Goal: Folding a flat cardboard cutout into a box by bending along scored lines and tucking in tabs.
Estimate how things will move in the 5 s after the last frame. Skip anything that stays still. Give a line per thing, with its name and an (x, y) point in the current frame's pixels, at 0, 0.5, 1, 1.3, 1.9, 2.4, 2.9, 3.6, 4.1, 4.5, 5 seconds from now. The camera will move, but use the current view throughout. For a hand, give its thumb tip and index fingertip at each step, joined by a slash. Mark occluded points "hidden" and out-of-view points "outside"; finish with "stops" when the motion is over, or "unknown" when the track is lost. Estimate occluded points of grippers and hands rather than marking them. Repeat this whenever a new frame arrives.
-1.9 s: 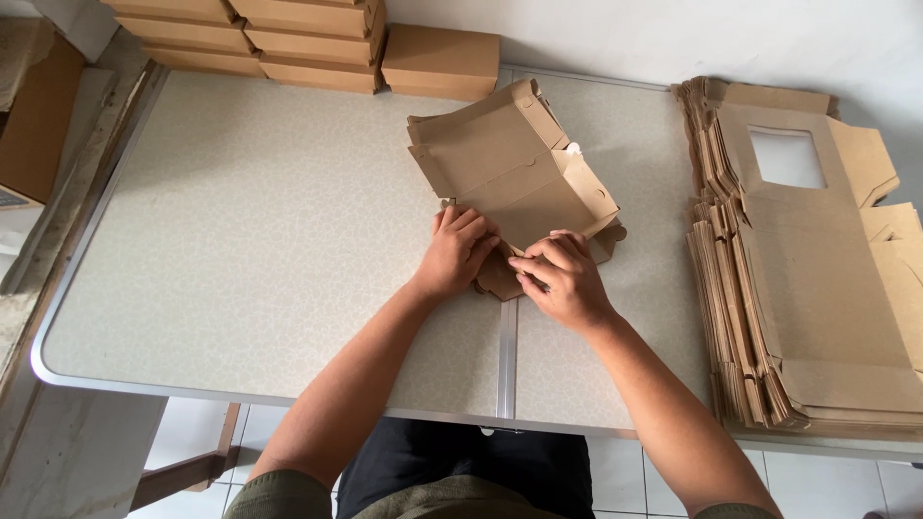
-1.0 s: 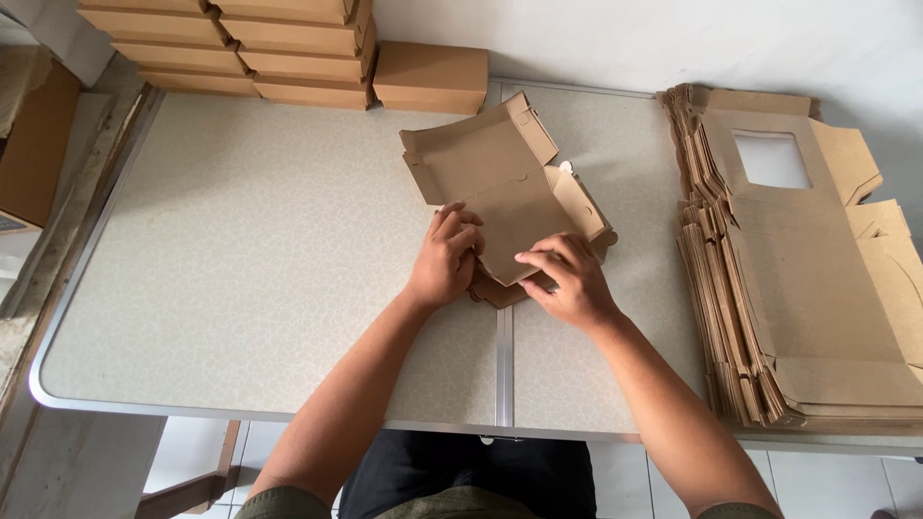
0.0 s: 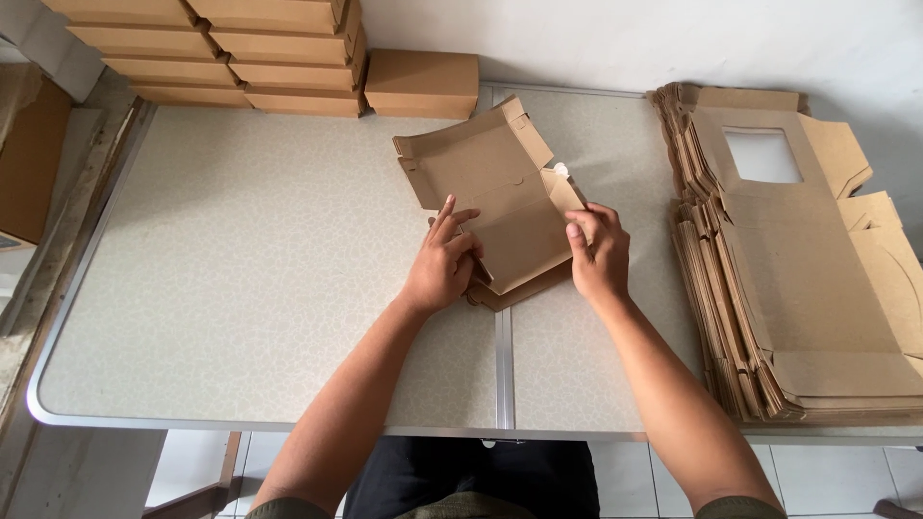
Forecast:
brown cardboard box with raised walls and lid: (493, 193) (491, 193) (489, 192) (490, 189) (485, 193) (483, 209) (479, 220) (473, 207) (465, 204) (456, 191) (458, 188)
flat brown cardboard box cutout: (537, 287) (537, 287) (537, 287) (537, 287) (537, 287) (504, 304) (490, 315) (543, 284) (549, 271) (545, 279) (542, 286)
left hand: (465, 253)/(474, 258) (472, 284)/(481, 268) (471, 276)/(474, 269) (472, 262)/(471, 262) (477, 260)/(477, 260) (449, 229)/(453, 256) (447, 229)/(452, 260) (449, 234)/(456, 261) (456, 238)/(461, 269) (487, 269)/(479, 267) (483, 248)/(482, 245)
right hand: (571, 223)/(569, 216) (567, 221)/(566, 223) (563, 222)/(565, 226) (555, 223)/(561, 226) (557, 224)/(561, 229) (539, 247)/(548, 248) (536, 259)/(538, 223) (461, 333)/(455, 288) (477, 298)/(475, 264) (507, 271)/(502, 252) (519, 250)/(533, 255)

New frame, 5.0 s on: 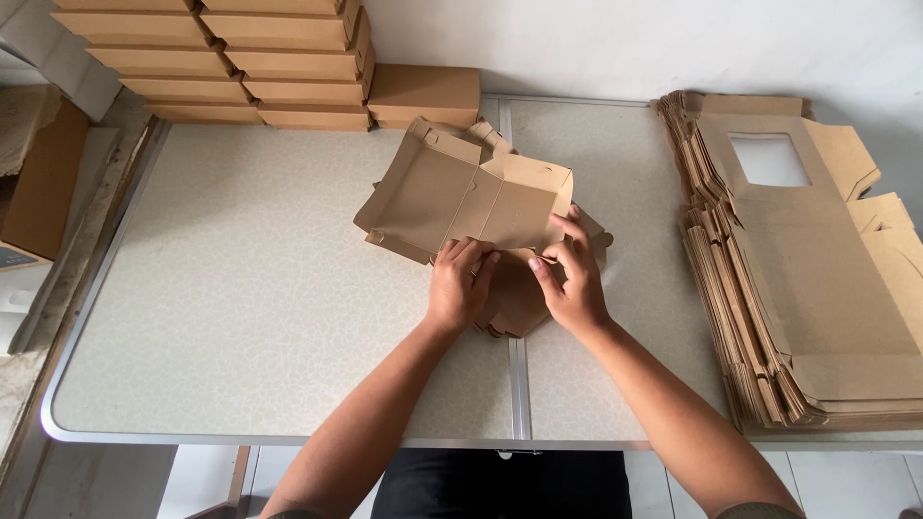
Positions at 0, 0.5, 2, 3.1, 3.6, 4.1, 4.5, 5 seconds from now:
brown cardboard box with raised walls and lid: (470, 198) (473, 198) (469, 201) (476, 201) (471, 204) (472, 202) (479, 208) (491, 219)
left hand: (496, 257)/(494, 254) (502, 258)/(499, 258) (505, 264)/(498, 262) (510, 267)/(507, 266) (508, 288)/(511, 277) (511, 282)/(507, 279) (508, 292)/(508, 296) (496, 297)/(495, 302)
right hand: (532, 258)/(546, 263) (527, 270)/(540, 278) (519, 269)/(541, 280) (522, 267)/(548, 268) (514, 285)/(527, 268) (516, 282)/(533, 261) (555, 256)/(569, 234) (599, 224)/(598, 209)

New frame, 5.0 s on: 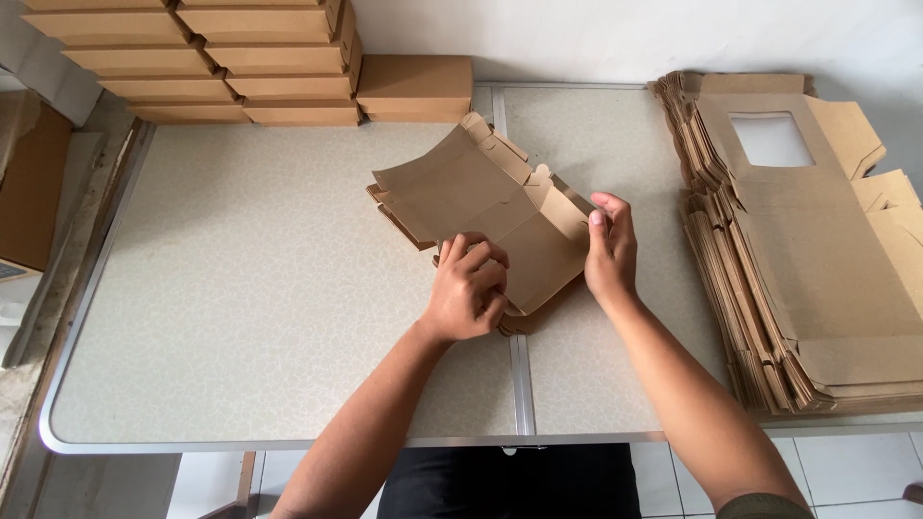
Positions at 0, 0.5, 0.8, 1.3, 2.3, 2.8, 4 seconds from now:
brown cardboard box with raised walls and lid: (487, 212) (473, 217) (469, 238) (472, 260) (488, 299) stops
flat brown cardboard box cutout: (555, 298) (523, 314) (489, 344) (485, 362) (492, 408) (482, 414) (482, 414)
left hand: (495, 292)/(493, 297) (476, 270)/(477, 282) (460, 262)/(470, 256) (474, 292)/(473, 263) (493, 261)/(495, 233) (432, 238)/(407, 211) (436, 230)/(438, 212)
right hand: (598, 213)/(597, 198) (556, 236)/(568, 223) (534, 281)/(555, 298) (552, 229)/(559, 237) (557, 234)/(561, 215) (549, 243)/(553, 197) (544, 246)/(554, 216)

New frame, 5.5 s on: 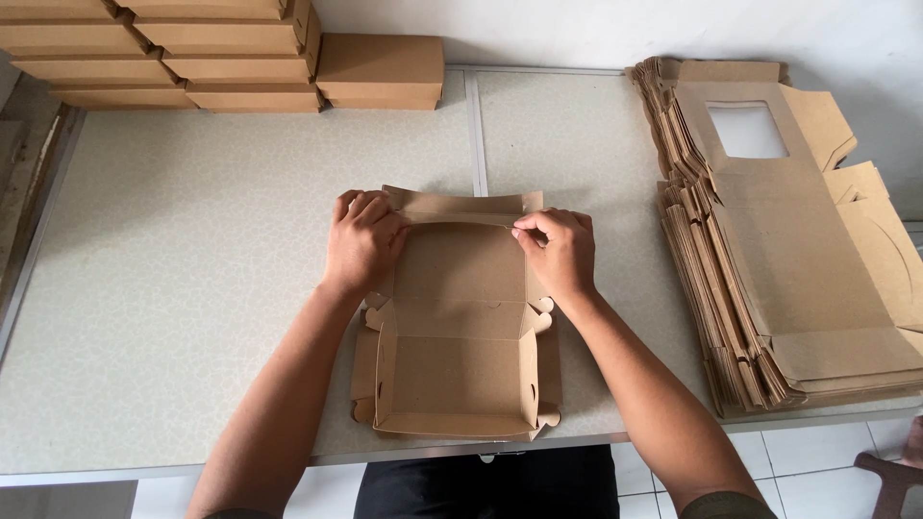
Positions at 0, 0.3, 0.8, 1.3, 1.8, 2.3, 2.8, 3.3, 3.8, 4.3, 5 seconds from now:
left hand: (407, 227)/(400, 226) (406, 233)/(400, 234) (413, 246)/(409, 237) (417, 250)/(415, 223) (413, 239)/(417, 212) (413, 240)/(412, 215) (413, 231)/(413, 211) stops
right hand: (521, 232)/(517, 230) (513, 239)/(510, 240) (514, 249)/(509, 228) (513, 251)/(508, 226) (512, 244)/(508, 220) (512, 238)/(510, 216) (515, 238)/(508, 218) (515, 238)/(506, 221) (515, 237)/(505, 223) (514, 238)/(506, 226) (513, 237)/(508, 212)

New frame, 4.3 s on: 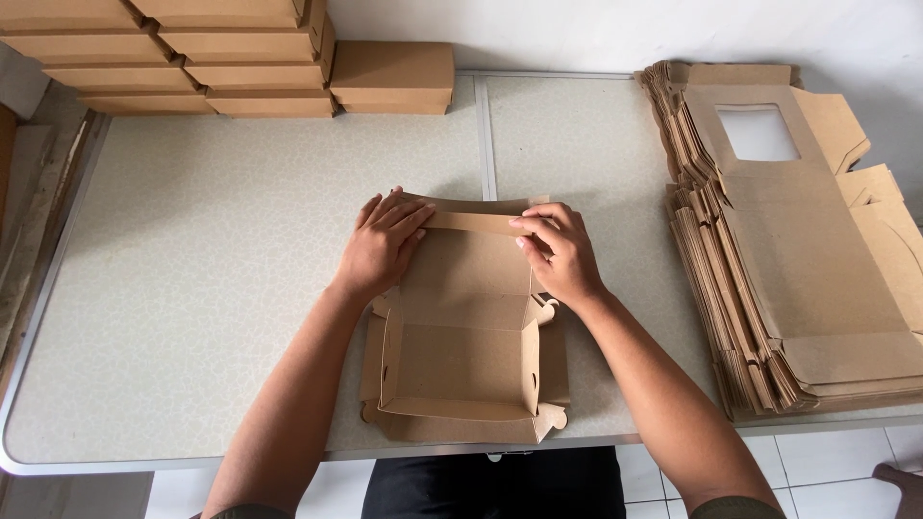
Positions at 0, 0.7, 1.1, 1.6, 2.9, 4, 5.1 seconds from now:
flat brown cardboard box cutout: (461, 430) (461, 430) (461, 430) (461, 430) (449, 461) (462, 436) (476, 407)
left hand: (423, 231)/(432, 209) (423, 226)/(427, 211) (428, 234)/(435, 219) (435, 237)/(432, 225) (426, 229)/(428, 224) (446, 277)/(438, 223) (431, 257)/(415, 213)
right hand: (521, 239)/(513, 227) (520, 238)/(515, 214) (514, 239)/(506, 216) (513, 242)/(512, 230) (522, 240)/(520, 236) (554, 230)/(548, 214) (527, 243)/(520, 215)

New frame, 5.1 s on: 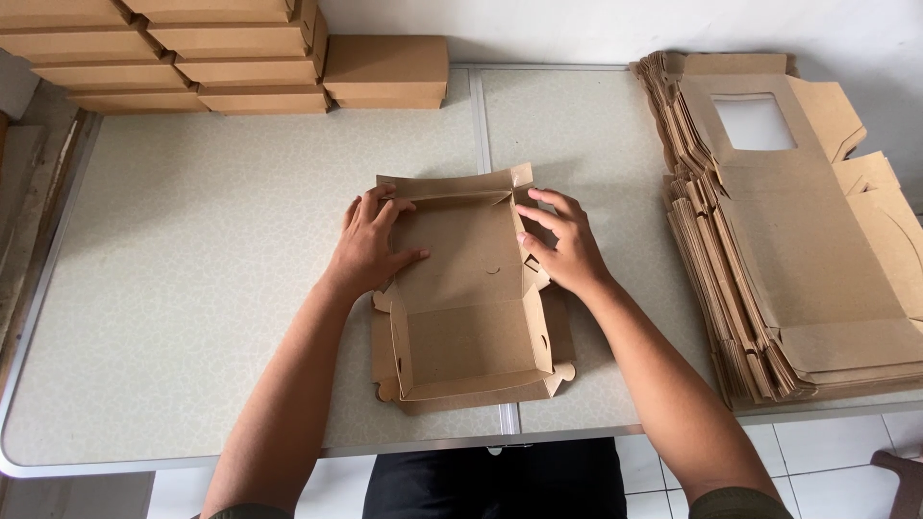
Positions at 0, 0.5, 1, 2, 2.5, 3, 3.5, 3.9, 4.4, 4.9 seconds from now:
brown cardboard box with raised walls and lid: (464, 291) (461, 292) (459, 290) (453, 310) (453, 306) (459, 300) (469, 278) stops
flat brown cardboard box cutout: (477, 401) (477, 401) (477, 401) (471, 424) (474, 418) (477, 411) (475, 385) stops
left hand: (427, 253)/(411, 209) (430, 253)/(415, 199) (426, 256)/(415, 203) (475, 303)/(484, 259) (477, 304)/(485, 257) (470, 272)/(474, 235) (379, 225)/(378, 226) (405, 229)/(404, 219) (409, 238)/(412, 224) (403, 248)/(412, 228)
right hand: (524, 237)/(516, 209) (507, 248)/(502, 218) (517, 252)/(500, 228) (507, 264)/(501, 240) (508, 278)/(508, 279) (502, 268)/(497, 247) (520, 256)/(513, 237) stops

